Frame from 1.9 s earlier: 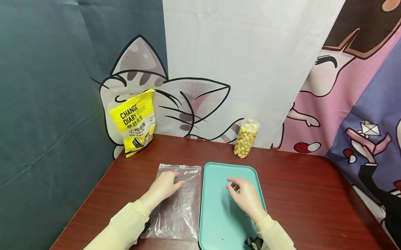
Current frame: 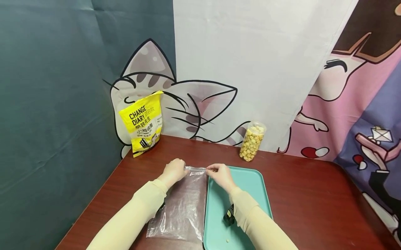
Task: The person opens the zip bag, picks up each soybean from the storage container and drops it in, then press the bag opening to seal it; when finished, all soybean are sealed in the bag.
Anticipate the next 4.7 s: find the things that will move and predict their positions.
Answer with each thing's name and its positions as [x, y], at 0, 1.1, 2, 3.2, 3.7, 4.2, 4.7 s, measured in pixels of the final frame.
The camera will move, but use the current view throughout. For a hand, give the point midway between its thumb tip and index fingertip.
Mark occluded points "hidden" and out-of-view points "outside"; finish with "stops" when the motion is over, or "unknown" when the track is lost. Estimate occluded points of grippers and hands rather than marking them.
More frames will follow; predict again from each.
left hand: [185, 172] [184, 166] [184, 169] [198, 182] [199, 185] [202, 188] [202, 182]
right hand: [205, 172] [203, 168] [205, 174] [200, 186] [201, 191] [204, 195] [205, 197]

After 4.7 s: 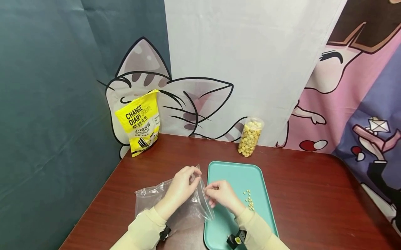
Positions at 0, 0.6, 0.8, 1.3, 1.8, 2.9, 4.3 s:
clear plastic zip bag: [174, 201] [173, 200] [173, 199] [174, 193] [176, 192] [174, 194] [180, 193]
left hand: [200, 180] [202, 190] [202, 191] [202, 189] [202, 194] [198, 195] [186, 189]
right hand: [204, 195] [201, 197] [201, 196] [202, 195] [203, 197] [211, 197] [220, 205]

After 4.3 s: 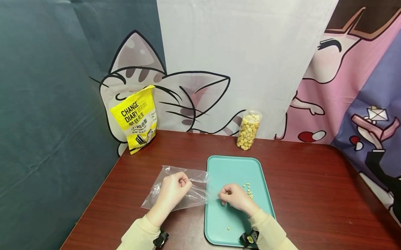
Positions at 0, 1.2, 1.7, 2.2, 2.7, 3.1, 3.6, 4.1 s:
soybean: [228, 228] [228, 228] [228, 228] [229, 230] [226, 220] [223, 196] [216, 197] [216, 197]
left hand: [185, 185] [192, 190] [192, 189] [191, 188] [191, 189] [196, 191] stops
right hand: [220, 199] [224, 202] [230, 229] [230, 234] [226, 220] [223, 199] [216, 200] [215, 200]

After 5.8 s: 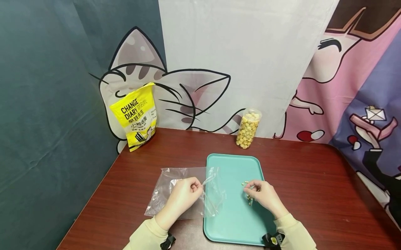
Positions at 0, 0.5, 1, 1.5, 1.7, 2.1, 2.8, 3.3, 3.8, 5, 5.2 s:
soybean: hidden [251, 199] [251, 199] [251, 198] [251, 199] [245, 196] [224, 196] hidden hidden hidden hidden
right hand: [245, 191] [252, 195] [253, 201] [253, 202] [253, 201] [246, 197] [225, 198] [222, 198] [227, 192] [244, 196] [247, 198]

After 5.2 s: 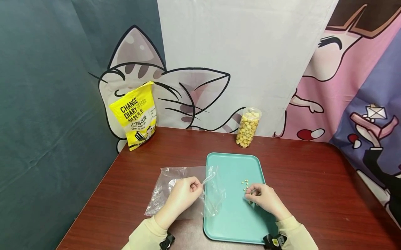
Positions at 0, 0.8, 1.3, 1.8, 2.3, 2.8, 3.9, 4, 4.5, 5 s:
soybean: hidden [249, 202] [247, 198] [238, 193] [227, 191] [223, 193] hidden hidden hidden hidden
right hand: [247, 197] [251, 204] [249, 201] [239, 194] [227, 194] [224, 195] [242, 191] [244, 191] [252, 193] [252, 194]

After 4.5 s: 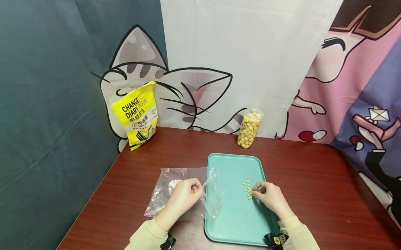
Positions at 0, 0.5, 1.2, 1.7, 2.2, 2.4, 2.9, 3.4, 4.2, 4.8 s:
soybean: [252, 192] [252, 192] [252, 192] [251, 190] [237, 195] [232, 196] [222, 199] hidden hidden hidden
right hand: [253, 194] [254, 195] [253, 195] [252, 193] [237, 197] [232, 199] [225, 201] [227, 199] [242, 194] [251, 196]

